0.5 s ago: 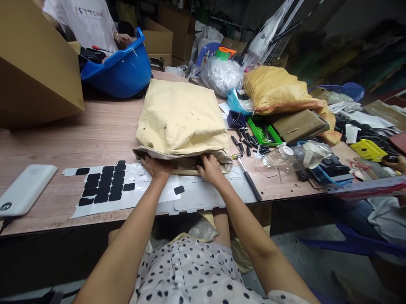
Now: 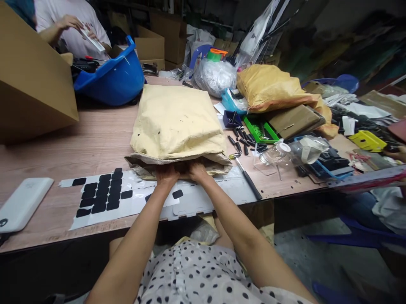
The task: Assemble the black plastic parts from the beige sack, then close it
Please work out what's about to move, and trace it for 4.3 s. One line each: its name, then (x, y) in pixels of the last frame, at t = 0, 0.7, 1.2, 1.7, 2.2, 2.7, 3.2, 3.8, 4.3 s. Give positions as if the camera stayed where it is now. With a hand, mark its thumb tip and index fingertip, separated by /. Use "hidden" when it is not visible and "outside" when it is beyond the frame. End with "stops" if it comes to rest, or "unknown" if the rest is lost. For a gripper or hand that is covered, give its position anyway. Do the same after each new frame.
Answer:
beige sack: (178, 130) (177, 132) (177, 127) (179, 123) (178, 120) (177, 128) (176, 126) (175, 120) (173, 118)
left hand: (174, 170)/(177, 161) (179, 163)/(179, 160) (168, 139)/(170, 137) (166, 109)/(165, 110) (156, 103)/(155, 99) (171, 153)/(160, 145) (180, 157)/(169, 150) (180, 144)/(168, 138) (173, 146)/(170, 148)
right hand: (182, 168)/(182, 160) (195, 147)/(188, 139) (190, 137)/(191, 138) (164, 172)/(161, 163) (163, 160)/(160, 155) (186, 178)/(180, 169) (189, 162)/(197, 154) (185, 148)/(190, 149) (183, 143)/(189, 147)

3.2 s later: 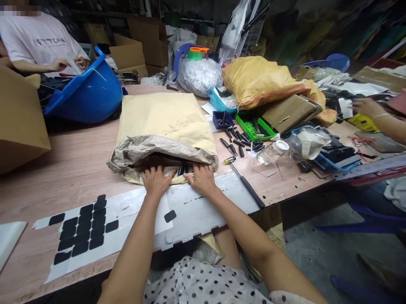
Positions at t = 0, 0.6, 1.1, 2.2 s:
beige sack: (163, 137) (162, 130) (160, 128) (160, 136)
left hand: (172, 170)/(161, 162) (170, 155)/(158, 149) (164, 158)/(161, 160) (174, 162)/(175, 168)
right hand: (182, 174)/(191, 162) (177, 158)/(183, 158) (174, 154)/(182, 156) (175, 167)/(165, 165)

